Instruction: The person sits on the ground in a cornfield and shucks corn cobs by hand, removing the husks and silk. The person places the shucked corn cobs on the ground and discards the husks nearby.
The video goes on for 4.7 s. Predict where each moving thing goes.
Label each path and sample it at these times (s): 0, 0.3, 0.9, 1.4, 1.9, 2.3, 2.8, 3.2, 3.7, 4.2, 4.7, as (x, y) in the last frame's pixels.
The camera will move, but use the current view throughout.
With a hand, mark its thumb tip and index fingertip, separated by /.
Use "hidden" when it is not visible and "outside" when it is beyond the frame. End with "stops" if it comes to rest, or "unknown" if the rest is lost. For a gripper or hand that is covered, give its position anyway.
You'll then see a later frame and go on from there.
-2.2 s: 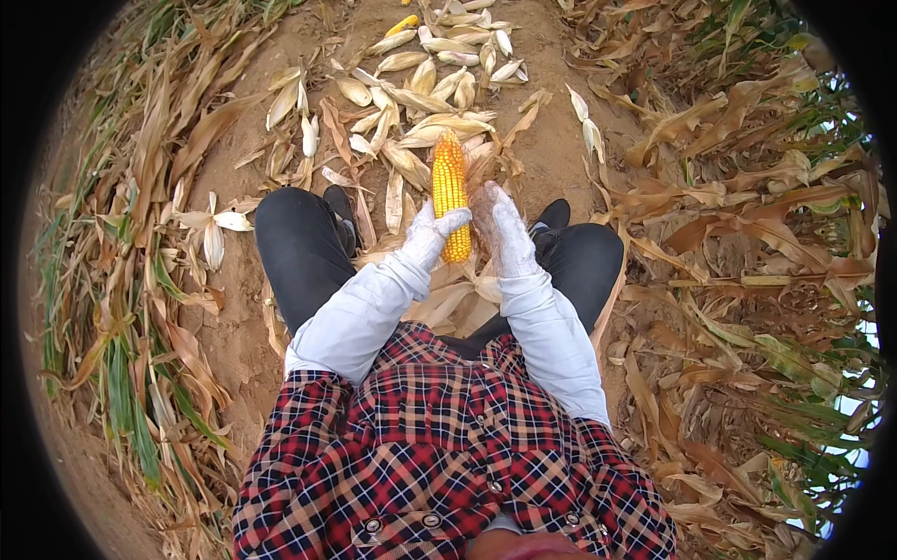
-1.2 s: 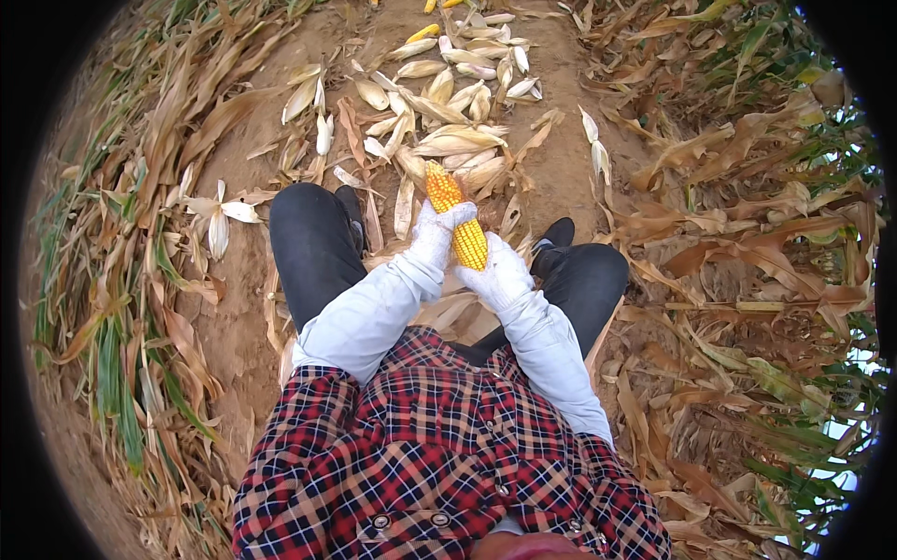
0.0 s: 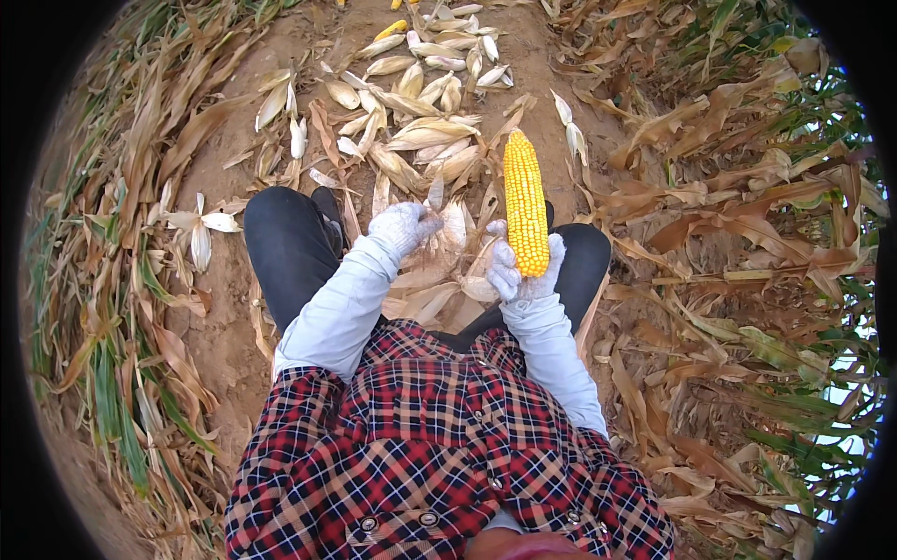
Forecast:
long yellow shucked corn cob: (526, 203) (510, 200) (486, 225) (459, 58) (396, 5) stops
left hand: (442, 226)/(426, 222) (464, 235)/(469, 203) (423, 254)/(421, 226) (428, 257)/(422, 242) (441, 239)/(440, 230) (396, 196)/(394, 193) (382, 194)/(374, 195) (412, 257)/(393, 237) (395, 192)/(388, 192) (399, 165)/(388, 150) (407, 164)/(396, 160)
right hand: (556, 236)/(499, 224) (547, 229)/(482, 214) (505, 214)/(477, 221) (453, 49)/(450, 52) (427, 217)/(417, 201) (448, 223)/(446, 217) (432, 239)/(434, 226) (427, 268)/(425, 246) stops

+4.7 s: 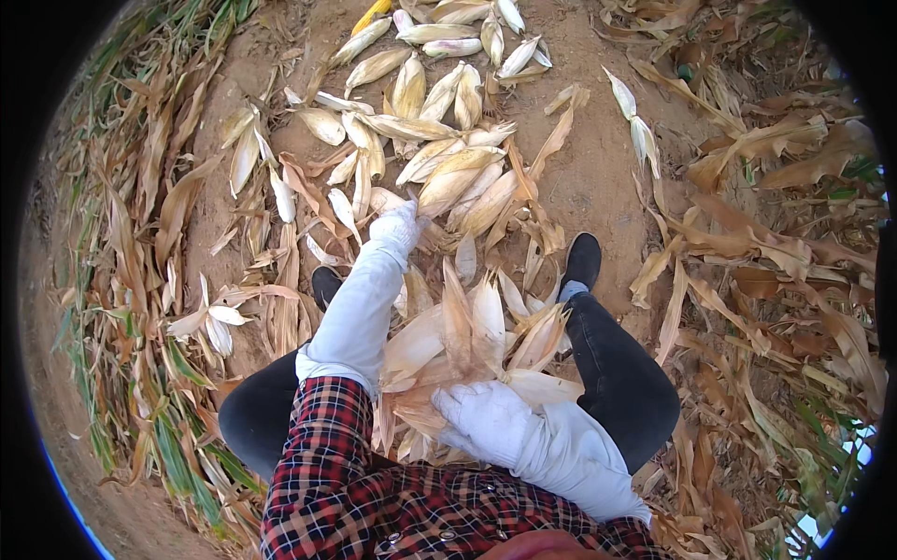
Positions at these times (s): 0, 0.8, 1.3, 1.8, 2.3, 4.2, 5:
plump ear of corn: (454, 181) (410, 423) (391, 424) (411, 407) (453, 398) (459, 420) (508, 375)
left hand: (426, 218)/(413, 209) (323, 296)/(332, 281) (379, 349)/(362, 308) (393, 353)/(381, 329) (362, 346)/(358, 320) (456, 367)/(448, 348) (346, 334)/(325, 314)
right hand: (448, 434)/(442, 397) (428, 368)/(418, 324) (409, 361)/(389, 331) (458, 347)/(430, 313) (527, 283)/(499, 264) (508, 311)/(480, 297) (603, 292)/(555, 280)

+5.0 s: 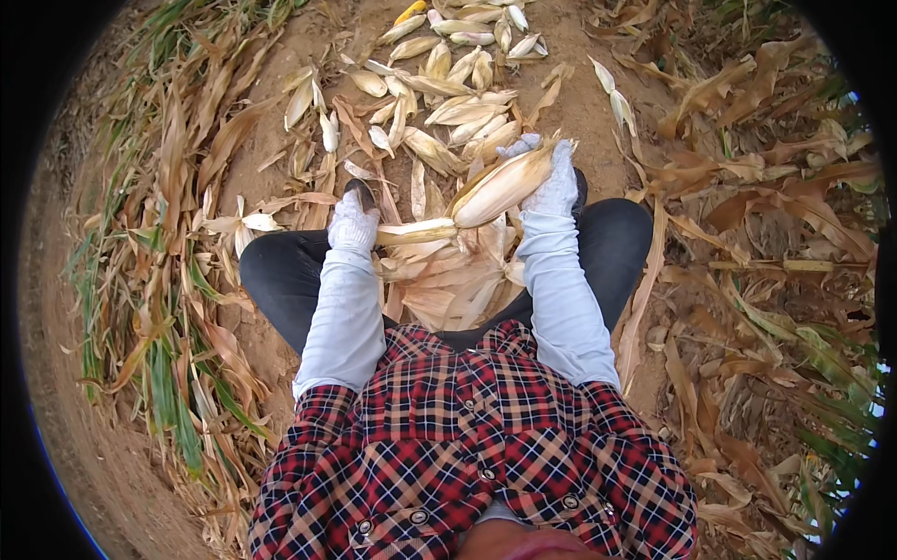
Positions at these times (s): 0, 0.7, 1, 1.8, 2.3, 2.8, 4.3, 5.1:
plump ear of corn: (502, 188) (487, 202) (477, 187) (491, 182) (503, 178) (494, 179) (434, 229) (467, 179)
bunch of pale corn husks: (413, 232) (426, 202) (433, 186) (383, 198) (442, 230) (383, 185) (385, 257) (386, 203)
left hand: (372, 207)/(356, 194) (461, 201)/(457, 189) (429, 179)/(417, 173) (335, 186)/(333, 182) (451, 201)/(453, 178) (430, 213)/(425, 182) (456, 249)/(454, 241) (417, 190)/(410, 179)
right hand: (568, 144)/(533, 138) (519, 150)/(480, 154) (533, 147)/(499, 139) (553, 160)/(535, 152) (565, 156)/(547, 150) (574, 151)/(539, 142) (427, 240)/(423, 208) (538, 157)/(514, 152)

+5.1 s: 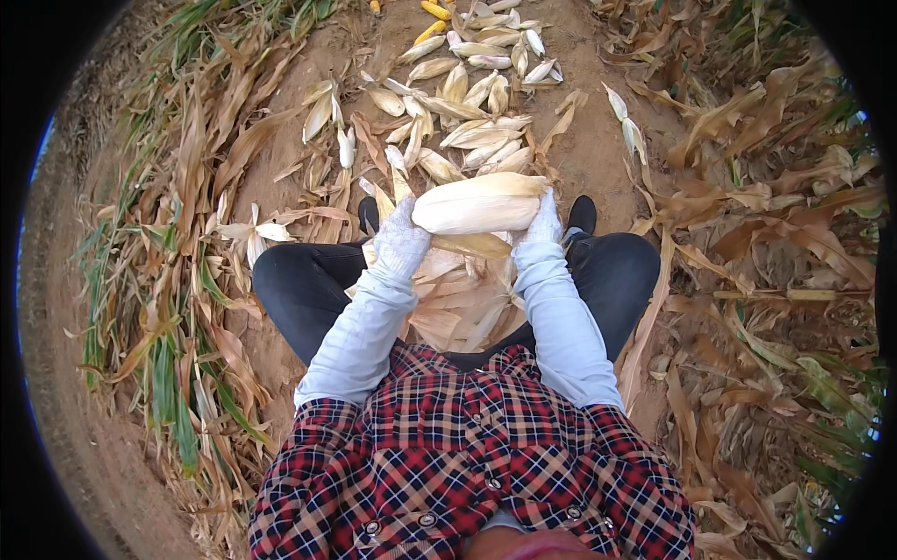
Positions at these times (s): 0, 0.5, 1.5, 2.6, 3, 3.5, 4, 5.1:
plump ear of corn: (479, 204) (484, 244) (450, 217) (430, 229) (430, 229) (430, 229) (433, 231) (463, 158)
bunch of pale corn husks: (399, 224) (421, 276) (427, 267) (467, 303) (471, 308) (463, 300) stops
left hand: (430, 213)/(424, 202) (452, 305)/(447, 298) (436, 239)/(421, 229) (487, 314)/(483, 296) (456, 262)/(450, 252) (420, 238)/(414, 240) (431, 256)/(417, 248) (454, 199)/(439, 166)
right hand: (549, 186)/(526, 179) (515, 181)/(484, 183) (573, 185)/(570, 179) (463, 282)/(470, 268) (464, 308)/(466, 296) (483, 329)/(496, 321) (444, 279)/(455, 276) (516, 151)/(484, 166)

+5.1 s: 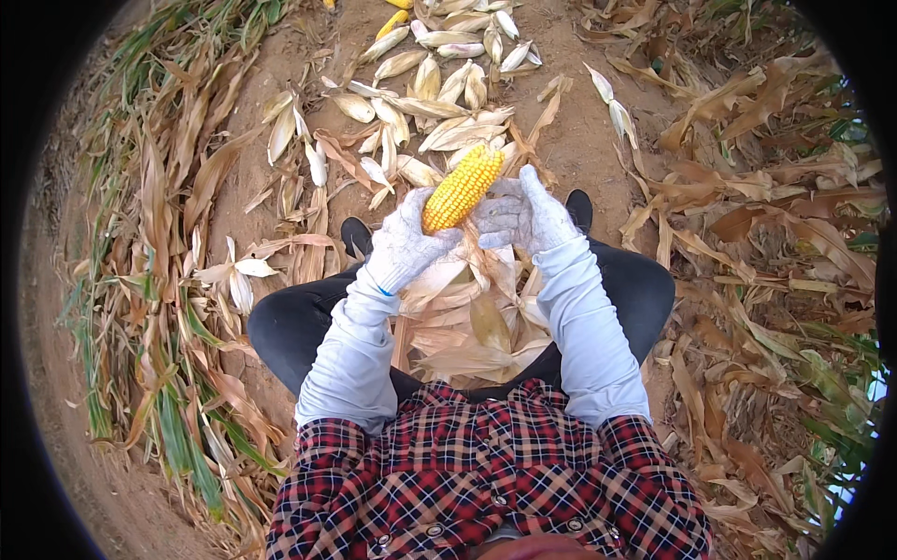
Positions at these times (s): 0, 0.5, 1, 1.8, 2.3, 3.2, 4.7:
plump ear of corn: (462, 188) (473, 148) (439, 125) (448, 138) (439, 146) (436, 144) (452, 280)
left hand: (455, 230)/(433, 193) (421, 134)/(412, 92) (434, 114)/(429, 109) (301, 101)/(325, 99) (379, 96)/(387, 88) (372, 93)/(391, 86) (467, 274)/(466, 279)
right hand: (521, 171)/(484, 188) (488, 161)/(466, 155) (449, 159)/(449, 124) (476, 158)/(448, 152) (484, 161)/(439, 166) (488, 167)/(434, 162) (487, 149)/(474, 152)

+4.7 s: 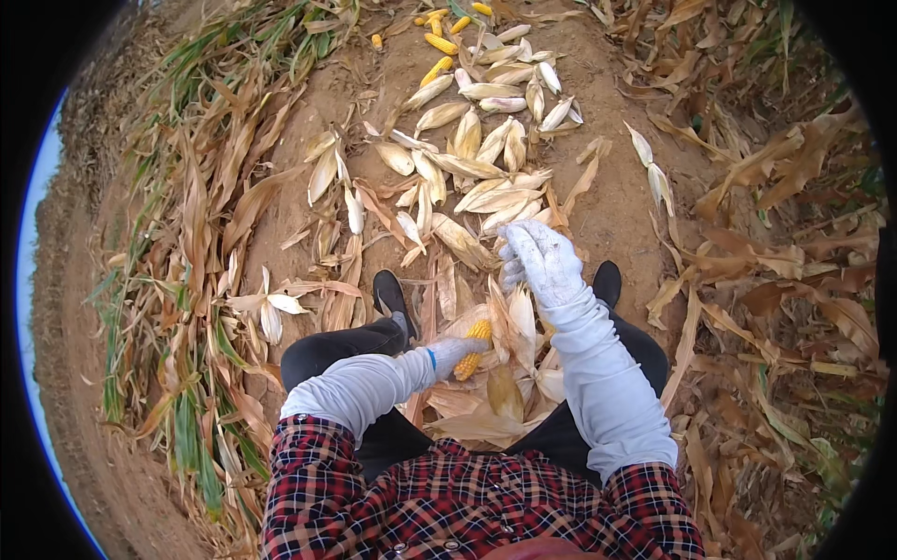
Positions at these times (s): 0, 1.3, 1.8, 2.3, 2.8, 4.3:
ear of corn with tan speckled husk: (461, 241) (461, 241) (449, 238) (472, 252) (468, 259) (490, 235)
left hand: (488, 344)/(488, 346) (478, 277)/(475, 274) (483, 262)/(483, 257) (478, 264)/(476, 245) (454, 191)/(457, 184) (472, 176)/(459, 169)
right hand: (513, 234)/(500, 234) (486, 365)/(488, 353) (486, 363)/(487, 343) (486, 355)/(493, 339) (519, 225)/(488, 237) (488, 245)/(481, 227)

